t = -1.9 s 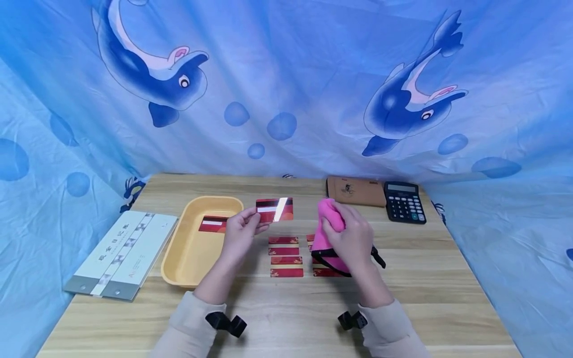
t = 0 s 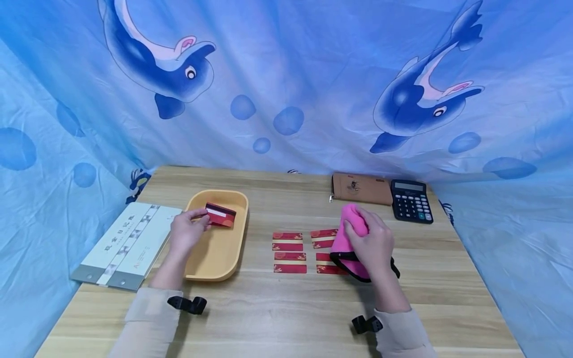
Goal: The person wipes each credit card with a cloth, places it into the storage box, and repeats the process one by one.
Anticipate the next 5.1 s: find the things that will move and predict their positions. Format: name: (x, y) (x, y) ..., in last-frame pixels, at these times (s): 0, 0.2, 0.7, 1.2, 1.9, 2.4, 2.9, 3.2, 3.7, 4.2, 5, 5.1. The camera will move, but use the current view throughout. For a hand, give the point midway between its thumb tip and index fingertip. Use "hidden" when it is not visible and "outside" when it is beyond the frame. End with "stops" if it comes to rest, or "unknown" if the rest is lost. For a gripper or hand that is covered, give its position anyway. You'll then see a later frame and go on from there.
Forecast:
red credit card: (287, 242) (287, 242) (287, 242) (287, 242) (287, 242) (287, 242) (287, 242) (287, 242) (289, 241) (289, 242) (299, 224) (299, 220)
left hand: (201, 216) (202, 217) (201, 216) (219, 205) (285, 222) (294, 237) (283, 239) (283, 240) (282, 242) (283, 239) (285, 218) (283, 213)
right hand: (347, 214) (346, 215) (348, 215) (354, 214) (360, 217) (361, 219) (362, 220) (360, 221) (359, 221) (358, 222) (338, 223) (335, 221)

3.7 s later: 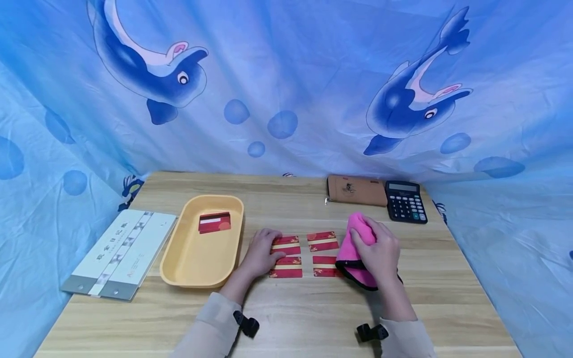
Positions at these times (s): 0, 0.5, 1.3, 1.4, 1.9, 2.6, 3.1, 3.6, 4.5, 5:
pink cloth with black trim: (355, 251) (354, 251) (339, 249) (336, 248) (316, 247) (317, 243) (320, 243) (329, 243) stops
red credit card: (286, 246) (286, 246) (295, 229) (295, 224) (299, 230) (302, 228) (300, 225) (290, 223) (275, 224) (266, 217)
left hand: (279, 246) (279, 243) (280, 222) (279, 217) (291, 220) (290, 220) (283, 220) (269, 215) (270, 223) (263, 218)
right hand: (355, 223) (353, 224) (334, 226) (331, 224) (306, 222) (308, 218) (312, 216) (326, 215) stops

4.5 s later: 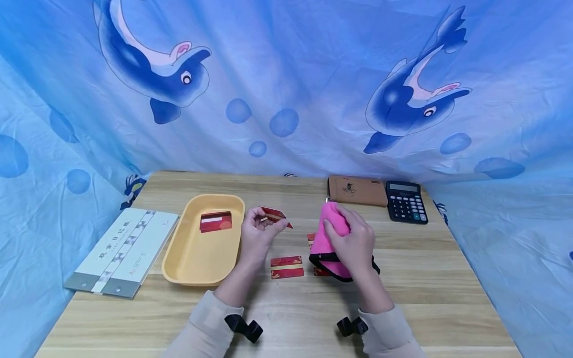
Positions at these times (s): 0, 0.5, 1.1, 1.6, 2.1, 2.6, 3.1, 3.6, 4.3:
pink cloth with black trim: (329, 241) (329, 241) (328, 241) (323, 243) (318, 243) (315, 238) (315, 235) (306, 242) (313, 240)
red credit card: (275, 217) (266, 211) (268, 216) (277, 218) (293, 215) (299, 217) (300, 213) (311, 207) (299, 216)
left hand: (270, 220) (264, 214) (264, 213) (274, 217) (277, 214) (288, 219) (288, 217) (292, 221) (288, 223)
right hand: (326, 213) (326, 214) (326, 215) (318, 218) (312, 218) (306, 214) (307, 211) (295, 220) (307, 214)

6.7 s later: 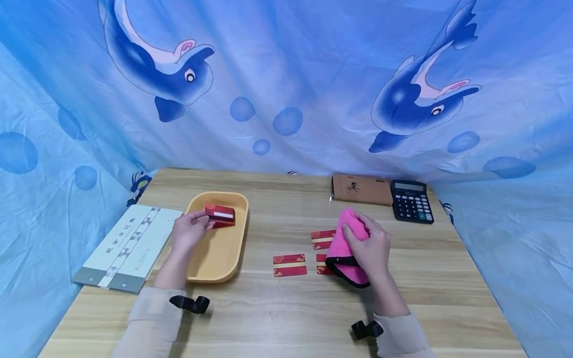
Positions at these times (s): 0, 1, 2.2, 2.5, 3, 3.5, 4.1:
pink cloth with black trim: (347, 247) (352, 246) (361, 247) stops
left hand: (199, 216) (212, 202) (300, 236) (301, 240) (304, 242) (311, 242) (315, 243)
right hand: (346, 219) (351, 218) (363, 221) stops

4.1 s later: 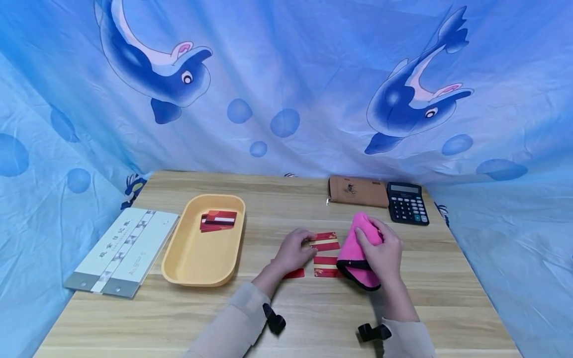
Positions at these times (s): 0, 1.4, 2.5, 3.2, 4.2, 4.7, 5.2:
pink cloth with black trim: (358, 250) hidden (360, 250) (339, 239) (321, 229) (309, 236) (331, 229)
red credit card: (324, 242) (318, 241) (313, 226) (312, 208) (307, 207) (320, 202) (304, 207)
left hand: (313, 245) (309, 242) (299, 227) (294, 205) (292, 206) (294, 210) (283, 204)

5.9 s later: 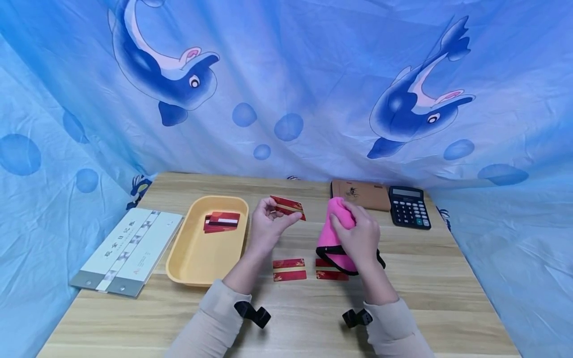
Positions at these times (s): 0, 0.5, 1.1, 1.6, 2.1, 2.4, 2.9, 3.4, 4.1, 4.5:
pink cloth with black trim: (336, 235) (338, 234) (337, 235) (334, 237) (328, 239) (328, 237) (315, 238) (311, 240) (313, 238) (330, 240)
red credit card: (287, 207) (273, 204) (290, 209) (296, 207) (303, 208) (310, 211) (306, 211) (322, 206) (301, 214) (290, 211)
left hand: (284, 211) (276, 202) (283, 208) (280, 206) (284, 212) (293, 217) (295, 217) (296, 218) (288, 220) (270, 214)
right hand: (333, 208) (337, 208) (335, 208) (330, 211) (323, 213) (322, 212) (312, 212) (303, 215) (308, 212) (326, 212)

